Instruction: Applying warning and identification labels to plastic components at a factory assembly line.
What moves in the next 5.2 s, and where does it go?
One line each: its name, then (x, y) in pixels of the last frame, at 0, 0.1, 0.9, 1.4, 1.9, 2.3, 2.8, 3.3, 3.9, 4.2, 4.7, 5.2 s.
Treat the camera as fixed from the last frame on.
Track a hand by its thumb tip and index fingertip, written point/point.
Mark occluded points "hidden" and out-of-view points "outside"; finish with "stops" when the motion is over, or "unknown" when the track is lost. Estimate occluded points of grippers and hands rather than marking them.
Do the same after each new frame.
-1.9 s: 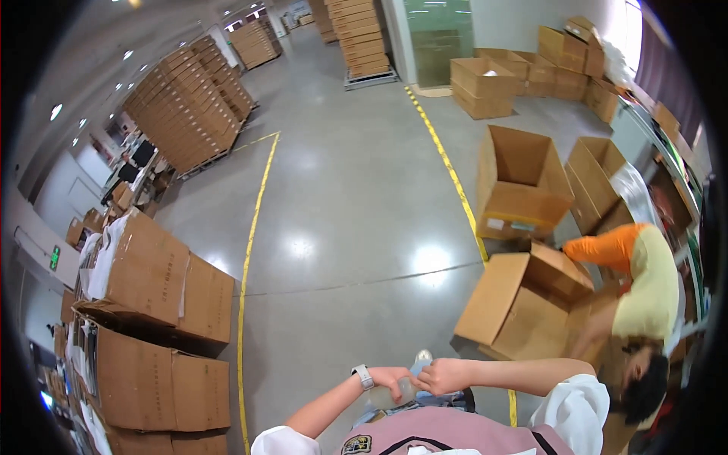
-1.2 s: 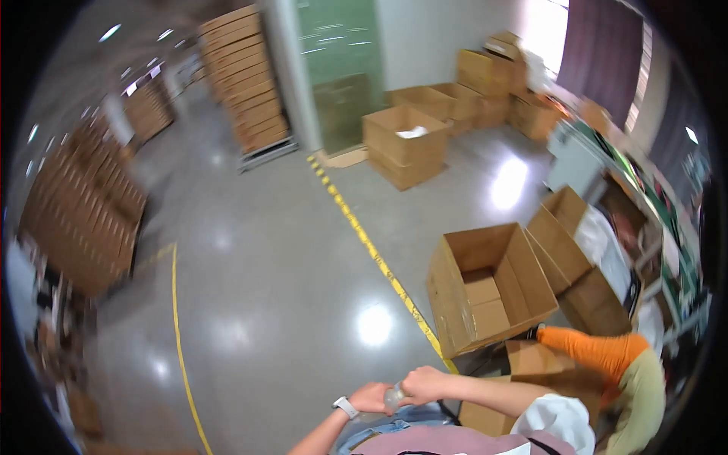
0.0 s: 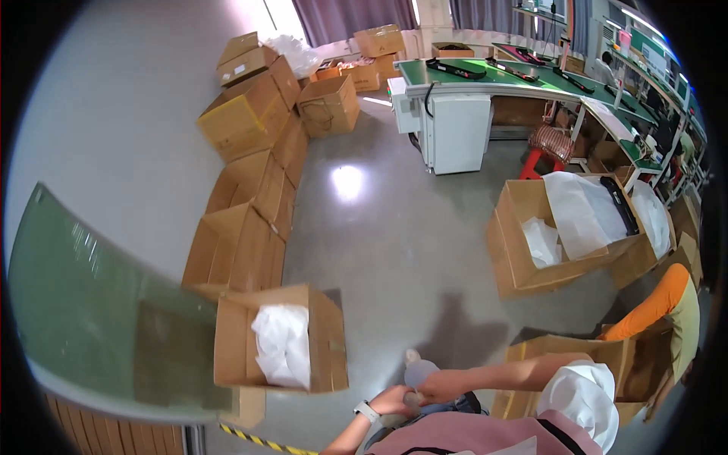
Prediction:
translucent squeeze bottle: (412, 400) (399, 366) (341, 154) (351, 87) (355, 62) (362, 53) (353, 53) (337, 64) (335, 66) (334, 69) (333, 70) (329, 74)
left hand: (411, 414)/(415, 398) (396, 381)/(402, 364) (344, 155)/(347, 160) (354, 84)/(357, 88) (358, 59)/(358, 62) (360, 51)/(364, 56) (353, 52)/(354, 55) (338, 63)/(337, 65) (335, 66)/(336, 67) (334, 68)/(335, 70) (333, 69)/(332, 71) (329, 73)/(328, 75)
right hand: (422, 406)/(424, 395) (405, 372)/(409, 364) (346, 148)/(355, 150) (358, 75)/(359, 71) (362, 60)/(362, 62) (361, 51)/(366, 52) (362, 48)/(362, 47) (368, 62)/(370, 63) (341, 63)/(341, 63) (333, 67)/(337, 70) (317, 66)/(318, 68) (318, 70)/(320, 72)

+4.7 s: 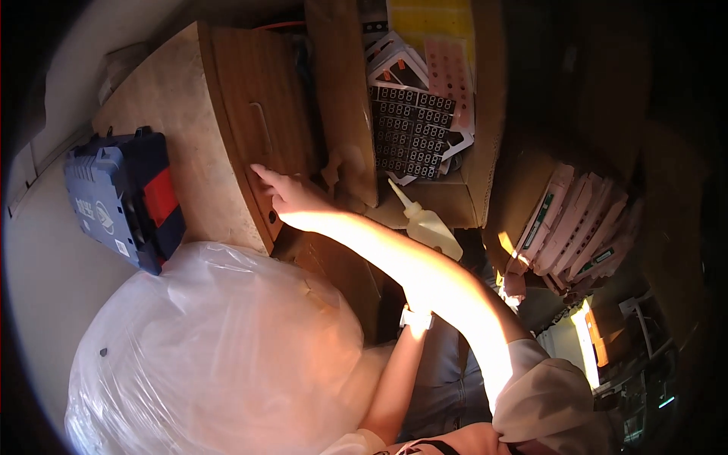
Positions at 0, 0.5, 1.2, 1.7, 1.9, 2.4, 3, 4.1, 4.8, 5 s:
translucent squeeze bottle: (432, 233) (386, 195) (349, 181) (344, 171) (343, 167) (347, 182) hidden hidden hidden hidden
black digit-display sticker sheet: (409, 132) (409, 132) (396, 127) (405, 110) (415, 114) (410, 123) (410, 123) hidden hidden hidden
left hand: (437, 248)/(424, 238) (394, 212)/(383, 205) (337, 189)/(329, 189) (337, 186)/(329, 184) (340, 186)/(329, 184) (339, 192)/(329, 186) (377, 198)/(363, 184) (561, 386)/(553, 385) (562, 360)/(567, 344) (557, 350)/(563, 340)
right hand: (275, 197)/(268, 166) (281, 171)/(287, 136) (364, 157)/(356, 146) (358, 143)/(357, 124) (359, 148)/(354, 126) (384, 205)/(375, 182) (395, 200)/(395, 184) (552, 408)/(563, 396) (470, 315)/(470, 312) (476, 333)/(475, 328)

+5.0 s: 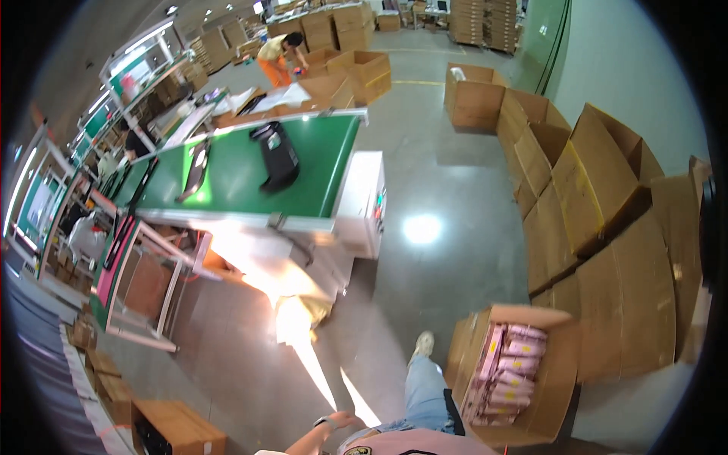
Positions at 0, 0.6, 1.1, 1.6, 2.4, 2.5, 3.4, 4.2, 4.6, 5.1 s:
left hand: (361, 420)/(353, 422) (396, 264)/(392, 271) (406, 147)/(405, 152) (411, 120)/(412, 124) (400, 64)/(399, 67) (402, 62)/(402, 65) (385, 35)/(386, 36) (333, 59)/(334, 61) (298, 54)/(299, 56) (273, 67)/(274, 69)
right hand: (465, 412)/(465, 416) (480, 211)/(477, 213) (485, 176)/(484, 178) (466, 93)/(466, 95) (454, 80)/(455, 81) (453, 75)/(454, 77) (417, 49)/(418, 50) (324, 42)/(323, 43) (315, 51)/(315, 53) (271, 60)/(272, 61)

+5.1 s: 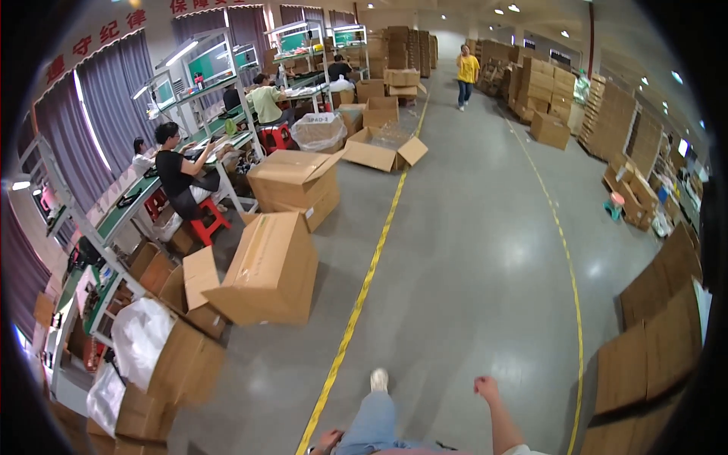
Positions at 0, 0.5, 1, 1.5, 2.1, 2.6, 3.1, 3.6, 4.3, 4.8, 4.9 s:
left hand: (343, 430)/(344, 431) (360, 272)/(358, 277) (397, 69)/(400, 73) (412, 57)/(410, 61) (432, 54)/(431, 57) (425, 51)/(426, 53) (417, 52)/(417, 54) (394, 79)/(392, 81) (363, 78)/(362, 80) (347, 93)/(348, 95) (345, 97)/(346, 98)
right hand: (477, 386)/(475, 389) (456, 317)/(456, 321) (457, 199)/(459, 203) (446, 153)/(447, 156) (461, 126)/(461, 127) (452, 117)/(453, 120) (437, 108)/(438, 110) (410, 92)/(411, 93) (370, 91)/(370, 91) (337, 94)/(336, 96) (336, 95)/(335, 97)

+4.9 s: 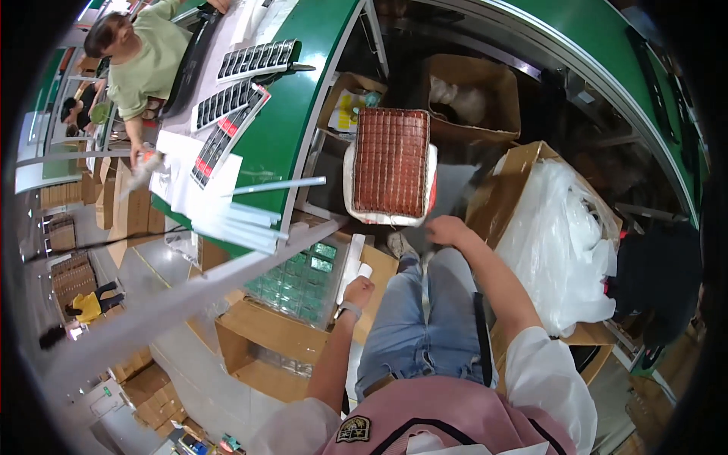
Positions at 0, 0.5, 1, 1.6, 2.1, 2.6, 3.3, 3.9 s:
red stool with woven cushion: (391, 165) (399, 167) (419, 191) (428, 198) (418, 178) (410, 162) (404, 157) (404, 157)
left hand: (371, 284)/(368, 283) (361, 206)/(353, 227) (396, 239)/(390, 248) (425, 246)/(399, 251) (407, 176)/(379, 190) (414, 180)/(392, 180) (356, 233)/(358, 200) (235, 152)/(218, 143)
right hand: (426, 238)/(427, 228) (394, 133)/(396, 109) (430, 172)/(426, 150) (439, 183)/(430, 161) (427, 182)/(416, 165) (400, 126)/(389, 118) (227, 127)/(220, 128) (230, 131)/(224, 130)

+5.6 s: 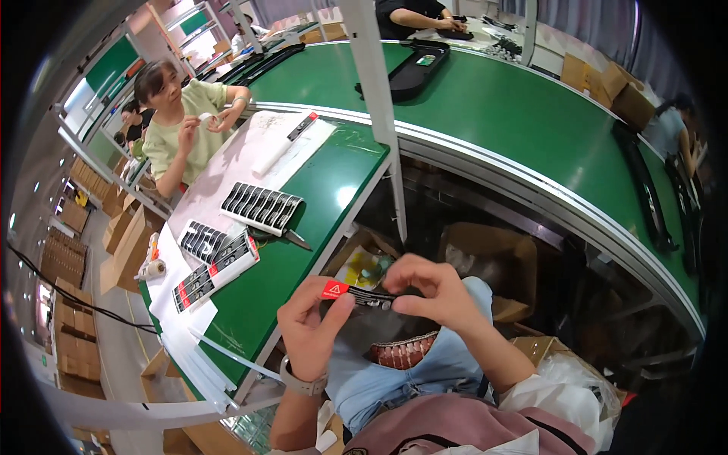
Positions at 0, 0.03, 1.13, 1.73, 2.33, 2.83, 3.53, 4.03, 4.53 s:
red and black warning label: (362, 296) (369, 293) (437, 271) (655, 169) (506, 183) (511, 209) (387, 345) (369, 352) (363, 362)
black plastic housing with circuit board: (645, 188) (645, 188) (645, 188) (645, 188) (618, 211) (500, 284) (394, 345) (389, 345) (388, 347)
left hand: (353, 299)/(348, 293) (361, 296)/(356, 290) (419, 283)/(418, 275) (386, 296)/(388, 289) (475, 230)/(492, 238) (390, 327)/(424, 274) (362, 365)/(354, 346) (347, 366)/(339, 362) (340, 367)/(331, 371)
right hand: (392, 302)/(389, 279) (399, 304)/(396, 287) (469, 266)/(467, 263) (633, 206)/(652, 190) (531, 251)/(534, 205) (524, 277)/(521, 234) (426, 362)/(419, 330) (402, 343)/(399, 339) (394, 351)/(398, 347)

